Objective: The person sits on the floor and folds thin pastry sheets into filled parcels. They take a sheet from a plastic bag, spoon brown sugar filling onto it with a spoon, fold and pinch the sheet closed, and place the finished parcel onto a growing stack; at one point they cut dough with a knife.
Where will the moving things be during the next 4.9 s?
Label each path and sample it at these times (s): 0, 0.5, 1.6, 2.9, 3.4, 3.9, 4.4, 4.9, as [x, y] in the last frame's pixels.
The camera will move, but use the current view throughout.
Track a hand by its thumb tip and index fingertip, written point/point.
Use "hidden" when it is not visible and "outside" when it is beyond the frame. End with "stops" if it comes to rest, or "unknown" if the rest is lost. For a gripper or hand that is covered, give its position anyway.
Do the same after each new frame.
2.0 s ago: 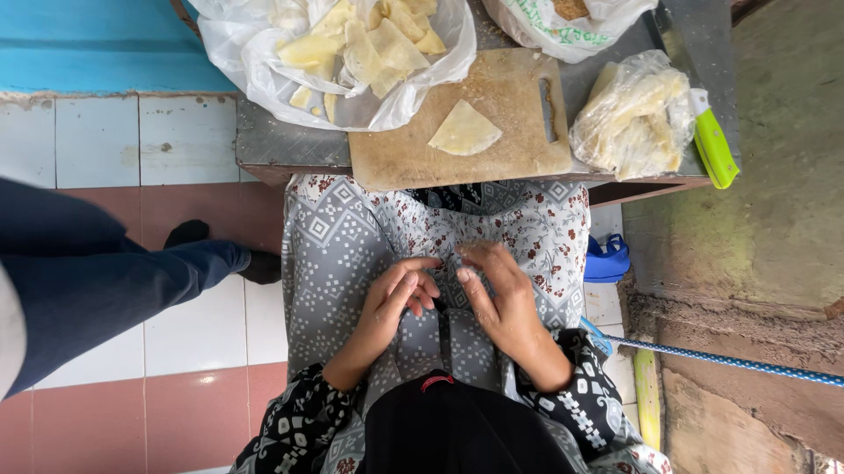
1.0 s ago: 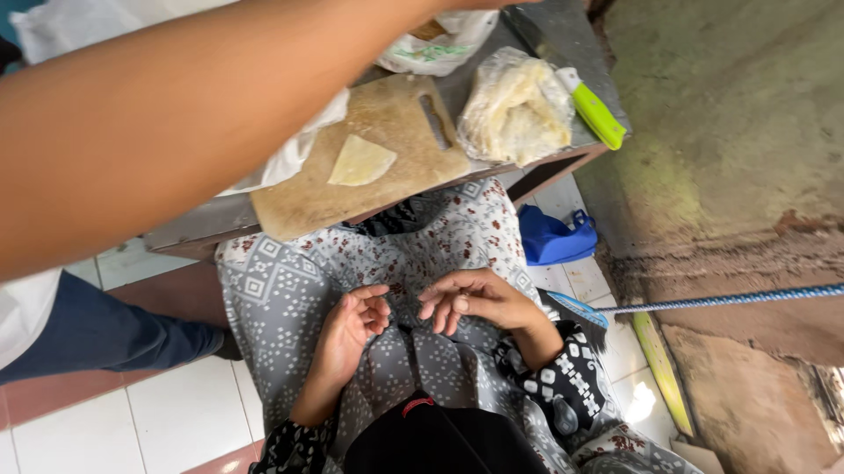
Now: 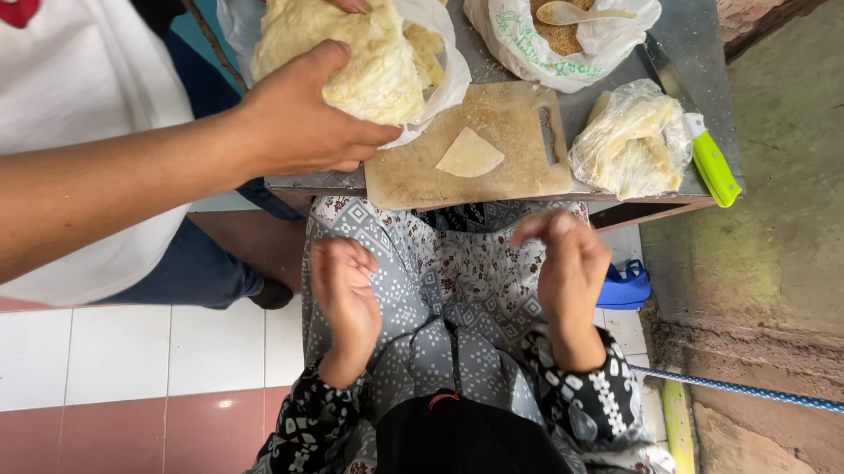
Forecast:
stack of round pastry sheets: [340, 55] [340, 55] [325, 5] [327, 22] [330, 30] [330, 47] stops
small pastry scrap: hidden hidden hidden hidden [442, 47] [460, 51] [473, 84] [452, 161]
left hand: [336, 250]/[343, 253] [440, 229]/[435, 218] [397, 120]/[400, 110] [386, 78]/[348, 22] [408, 121]/[348, 34] [449, 79]/[434, 28] [471, 95]/[467, 85] [447, 160]/[450, 155]
right hand: [562, 221]/[530, 226] [528, 227]/[528, 215] [481, 118]/[469, 95] [437, 63]/[429, 52] [442, 44]/[444, 37] [483, 29]/[469, 34] [480, 84]/[478, 61] [426, 47]/[423, 17]

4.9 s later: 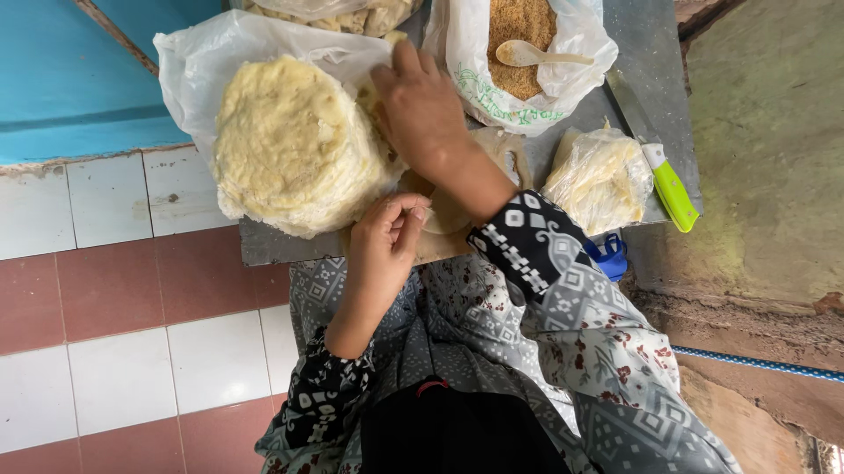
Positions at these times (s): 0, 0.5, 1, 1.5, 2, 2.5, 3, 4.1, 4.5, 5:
small pastry scrap: [425, 211] [433, 203] [420, 162] [390, 122] [430, 125] [448, 109] hidden [444, 223] stops
left hand: [420, 210]/[423, 204] [427, 201]/[419, 174] [417, 172]/[409, 154] [374, 127]/[361, 101] [420, 121]/[411, 97] [408, 86]/[408, 70] [453, 191]/[461, 177] [436, 228]/[431, 218] [431, 228]/[434, 216] [434, 243]/[430, 212]
right hand: [386, 99]/[380, 73] [425, 118]/[414, 91] [445, 156]/[432, 137] [408, 92]/[389, 72] [440, 119]/[437, 109] [455, 119]/[460, 88] [463, 199]/[454, 163] [458, 232]/[459, 209] [570, 234]/[566, 209] [621, 213]/[613, 175]

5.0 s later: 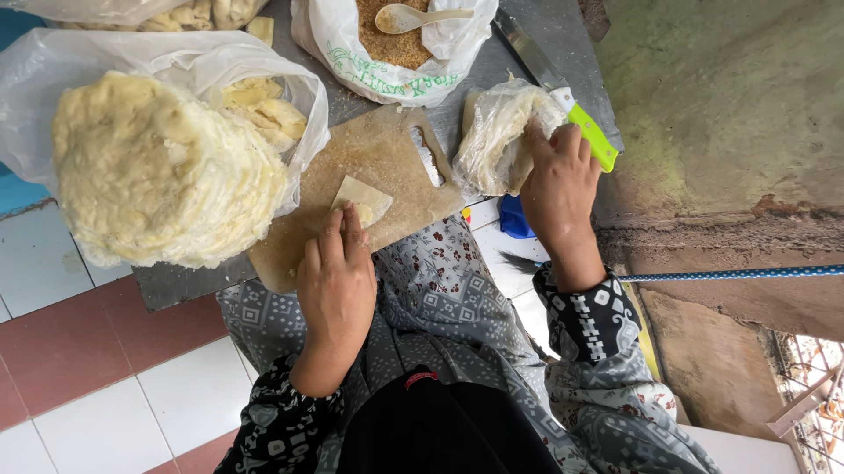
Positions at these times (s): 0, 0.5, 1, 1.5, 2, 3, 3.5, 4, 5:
cream plastic spoon: [411, 18] [411, 18] [411, 18] [411, 18] [411, 18] [411, 18] [408, 17] [404, 15] [421, 104]
left hand: [361, 234]/[348, 204] [357, 243]/[346, 205] [360, 242]/[347, 207] [360, 246]/[351, 211] [366, 248]/[357, 210] [343, 232]/[340, 203] [331, 220]/[325, 213] [335, 218]/[325, 208] [346, 216]/[335, 214]
right hand: [545, 163]/[530, 126] [569, 172]/[540, 160] [547, 225]/[518, 188] [579, 202]/[557, 170] [401, 211]/[363, 182] [465, 46]/[446, 27] unknown

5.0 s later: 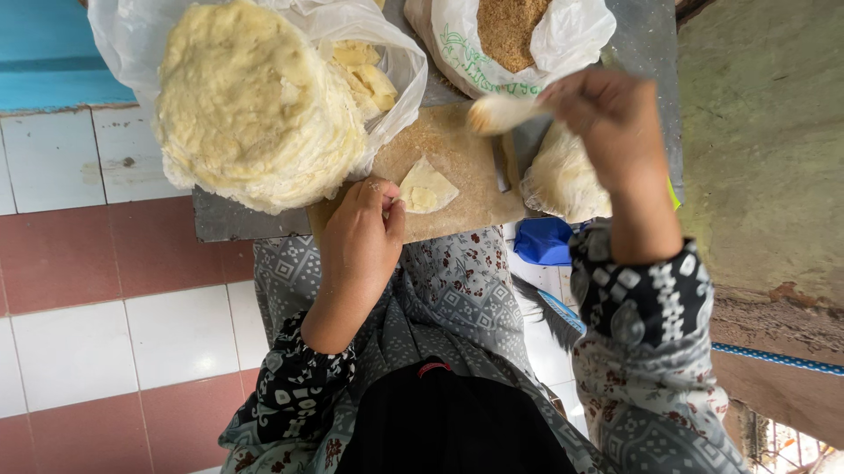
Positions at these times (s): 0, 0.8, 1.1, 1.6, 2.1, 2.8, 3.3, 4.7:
cream plastic spoon: [508, 112] [453, 186] [452, 188] [451, 188] [520, 22] [515, 27] stops
left hand: [401, 201]/[391, 196] [412, 201]/[405, 173] [415, 201]/[406, 169] [417, 202]/[407, 166] [428, 195]/[417, 167] [426, 203]/[418, 192] [425, 204]/[423, 193] [415, 189]/[404, 188]
right hand: [558, 103]/[549, 100] [481, 188]/[473, 177] [477, 193]/[470, 178] [480, 193]/[473, 181] [547, 28]/[565, 0] [450, 187]/[454, 177] [450, 214]/[438, 192] [435, 195]/[437, 183]

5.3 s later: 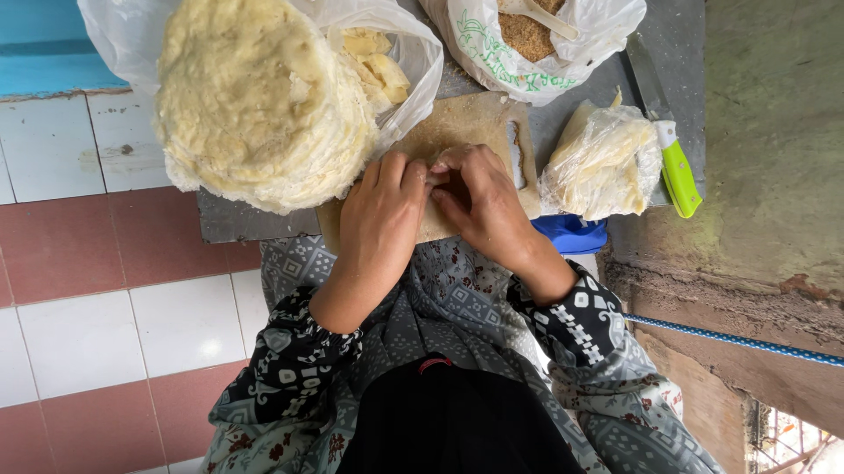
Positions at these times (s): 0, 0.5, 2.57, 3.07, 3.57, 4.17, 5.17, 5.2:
stack of round pastry sheets: [261, 103] [261, 103] [261, 103] [261, 103] [261, 103] [257, 78] [262, 105] [261, 107]
left hand: [424, 188]/[416, 170] [418, 205]/[413, 164] outside outside outside [332, 163]/[228, 141] [299, 178]/[222, 157] [299, 179]/[223, 158]

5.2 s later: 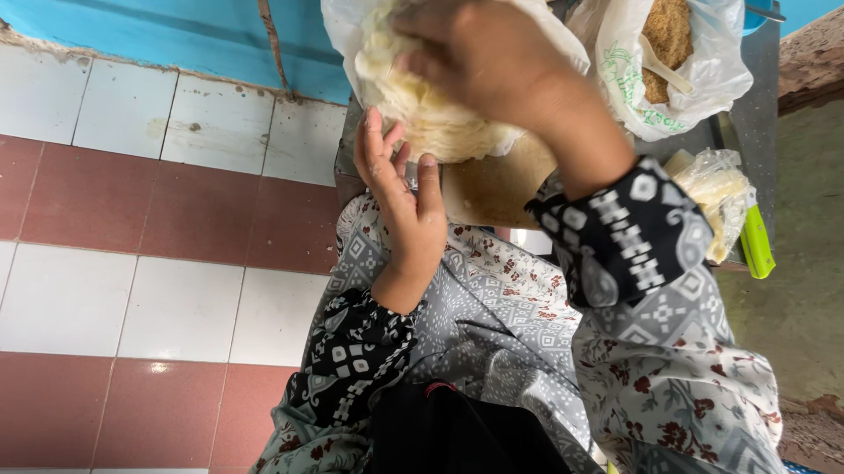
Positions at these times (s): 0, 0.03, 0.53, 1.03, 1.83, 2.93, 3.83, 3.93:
stack of round pastry sheets: [422, 86] [421, 88] [428, 74] [427, 90] [428, 74] [419, 48] [376, 31] [360, 16]
left hand: [428, 158]/[377, 117] [429, 158]/[378, 117] [439, 161]/[418, 114] [418, 164]/[379, 116] [478, 76]/outside [444, 47]/outside outside outside
right hand: [403, 66]/[395, 19] [409, 54]/[403, 20] [393, 95]/[405, 41] [390, 72]/[407, 36] [496, 153]/[492, 127] [406, 162]/[427, 116] [423, 123]/[423, 113] [405, 90]/[415, 67]

